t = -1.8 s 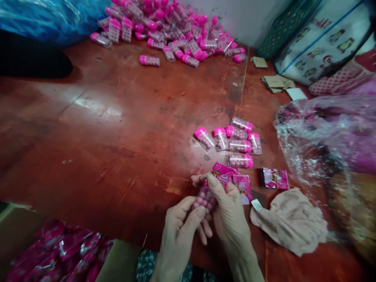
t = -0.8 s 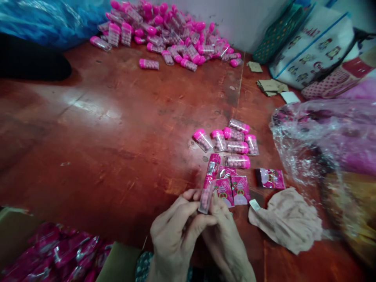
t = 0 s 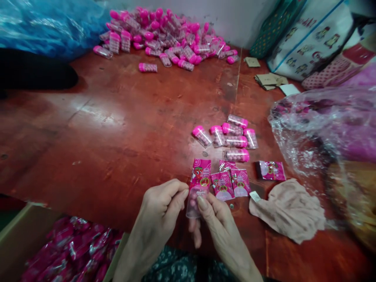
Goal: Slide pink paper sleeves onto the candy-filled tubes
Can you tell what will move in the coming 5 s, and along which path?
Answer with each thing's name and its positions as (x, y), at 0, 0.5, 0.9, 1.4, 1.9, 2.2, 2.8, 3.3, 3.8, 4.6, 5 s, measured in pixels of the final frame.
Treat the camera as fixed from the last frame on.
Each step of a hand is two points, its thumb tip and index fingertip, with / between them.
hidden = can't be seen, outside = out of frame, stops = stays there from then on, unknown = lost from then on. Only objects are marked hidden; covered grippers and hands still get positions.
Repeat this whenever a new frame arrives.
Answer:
pink printed sleeve: (201, 174) (187, 175) (183, 176) (181, 174) (181, 173) (184, 175) (181, 176) (172, 175) (177, 183) (179, 183) (176, 186)
clear candy tube with pink cap: (196, 199) (194, 203) (194, 193) (193, 194) (194, 188) (197, 190) (192, 189) (183, 187) (189, 194) (194, 191) (194, 194)
left hand: (189, 191)/(195, 200) (187, 172)/(194, 165) (186, 170)/(187, 172) (185, 175)/(189, 171) (182, 172)/(192, 172) (189, 178)/(199, 178) (185, 183)/(192, 173) (175, 182)/(185, 177) (169, 177)/(166, 170) (175, 179)/(178, 177) (179, 184)/(173, 180)
right hand: (198, 198)/(187, 211) (199, 196)/(187, 218) (190, 203)/(193, 186) (189, 202)/(190, 197) (197, 197)/(189, 192) (199, 201)/(195, 190) (196, 201)/(189, 192) (186, 197)/(182, 179) (192, 190)/(187, 184) (188, 197)/(188, 188) (198, 201)/(193, 200)

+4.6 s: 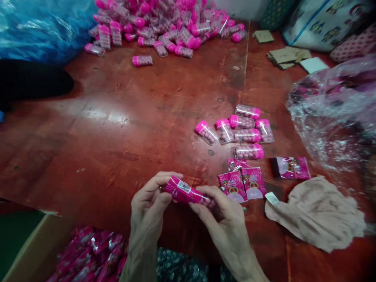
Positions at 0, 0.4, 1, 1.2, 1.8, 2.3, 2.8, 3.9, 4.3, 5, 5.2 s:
pink printed sleeve: (183, 190) (178, 196) (195, 207) (192, 205) (184, 205) (178, 209) (174, 210) (177, 198) (180, 201) (179, 202) (177, 203)
clear candy tube with pink cap: (199, 199) (199, 204) (218, 222) (213, 224) (205, 223) (194, 226) (190, 229) (191, 218) stops
left hand: (177, 187)/(180, 184) (181, 194)/(175, 189) (197, 234)/(198, 204) (209, 220)/(211, 203) (194, 213)/(198, 198) (171, 215)/(189, 190) (177, 222)/(180, 197) (179, 210)/(193, 202) (189, 215)/(204, 208) (179, 214)/(197, 202) (175, 210)/(195, 198)
right hand: (193, 205)/(193, 195) (205, 211)/(199, 209) (222, 225)/(209, 222) (215, 235)/(203, 232) (206, 229)/(194, 238) (208, 223)/(194, 243) (198, 231)/(186, 246) (192, 243)/(184, 223) (193, 241)/(189, 219) (196, 235)/(186, 235) (198, 230)/(186, 244)

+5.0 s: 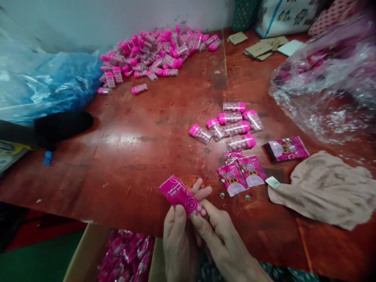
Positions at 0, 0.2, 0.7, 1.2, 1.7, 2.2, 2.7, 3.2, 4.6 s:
pink printed sleeve: (179, 195) (176, 195) (180, 194) (178, 196) (176, 197) (177, 199) (174, 193) (174, 201) (173, 202)
left hand: (179, 204)/(194, 193) (175, 200)/(192, 190) (188, 199)/(200, 193) (177, 204)/(202, 196) (171, 202)/(186, 190) (185, 202)/(192, 194) (175, 198)/(186, 190) (186, 207)/(192, 198) (178, 204)/(188, 197)
right hand: (194, 219)/(190, 223) (194, 213)/(189, 230) (194, 212)/(194, 222) (193, 211)/(186, 222) (192, 212)/(189, 224) (193, 216)/(185, 211) (190, 216)/(185, 219) (198, 223)/(193, 208) (188, 223)/(187, 229)

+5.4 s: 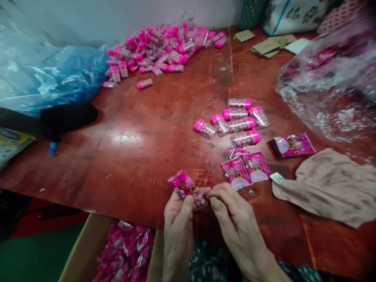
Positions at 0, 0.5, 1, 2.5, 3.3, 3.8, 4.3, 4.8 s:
pink printed sleeve: (183, 185) (210, 187) (220, 193) (226, 191) (211, 201) (200, 211) (199, 203) (200, 215)
clear candy tube with pink cap: (194, 197) (209, 201) (216, 207) (219, 207) (197, 197) (193, 200) (189, 193) (202, 197)
left hand: (195, 195)/(198, 187) (216, 204)/(220, 208) (225, 208)/(225, 213) (224, 214)/(223, 209) (194, 197)/(197, 196) (187, 187)/(188, 194) (195, 192)/(195, 185) (199, 195)/(212, 199)
right hand: (209, 198)/(203, 200) (211, 188)/(207, 194) (209, 192)/(212, 200) (215, 184)/(218, 189) (204, 201)/(203, 209) (200, 203)/(197, 212) (204, 194)/(195, 205) (203, 179)/(200, 182)

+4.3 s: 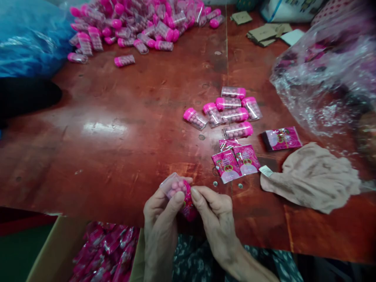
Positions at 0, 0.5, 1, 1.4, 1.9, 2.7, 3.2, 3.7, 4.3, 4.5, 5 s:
pink printed sleeve: (188, 201) (188, 215) (192, 209) (181, 190) (178, 183) (179, 188) (176, 195) (169, 183) (171, 180) (170, 191) (198, 213)
clear candy tube with pink cap: (176, 190) (191, 195) (192, 195) (193, 183) (192, 178) (193, 181) (193, 184) (184, 181) (189, 183) (190, 190) (208, 196)
left hand: (183, 190)/(184, 181) (188, 193)/(202, 195) (195, 197)/(200, 190) (193, 197)/(193, 187) (177, 192)/(168, 191) (178, 196)/(180, 194) (184, 197)/(182, 201) (173, 190)/(166, 178) (173, 188)/(176, 192) (166, 197)/(171, 174) (195, 201)/(218, 208)
right hand: (193, 191)/(183, 203) (192, 175)/(190, 178) (194, 182)/(189, 182) (201, 174)/(195, 178) (202, 168)/(198, 171) (199, 172)/(198, 173) (193, 184)/(195, 181) (191, 178)/(193, 179) (187, 187)/(182, 188) (189, 195)/(186, 193) (217, 179)/(203, 169)

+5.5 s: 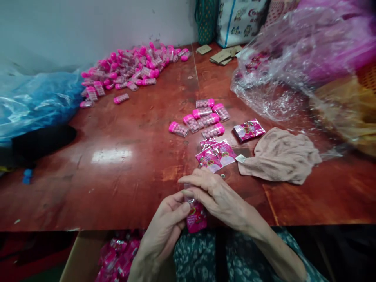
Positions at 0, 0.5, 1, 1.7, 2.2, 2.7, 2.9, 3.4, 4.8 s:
pink printed sleeve: (196, 216) (178, 191) (178, 193) (178, 194) (186, 205) (183, 196) (181, 194) (184, 192) (190, 204)
clear candy tube with pink cap: (193, 203) (161, 191) (164, 188) (167, 196) (176, 202) (171, 200) (169, 200) (175, 200) (177, 203)
left hand: (193, 202)/(198, 191) (165, 193)/(164, 188) (165, 190)/(164, 186) (169, 196)/(162, 189) (173, 196)/(170, 192) (170, 193)/(168, 192) (166, 194)/(166, 192) (171, 194)/(174, 192) (167, 203)/(170, 190)
right hand: (188, 190)/(179, 181) (177, 197)/(171, 190) (173, 204)/(168, 189) (175, 198)/(172, 196) (182, 190)/(183, 206) (194, 179)/(192, 186) (183, 194)/(188, 197) (190, 185)/(192, 190) (178, 204)/(179, 204)

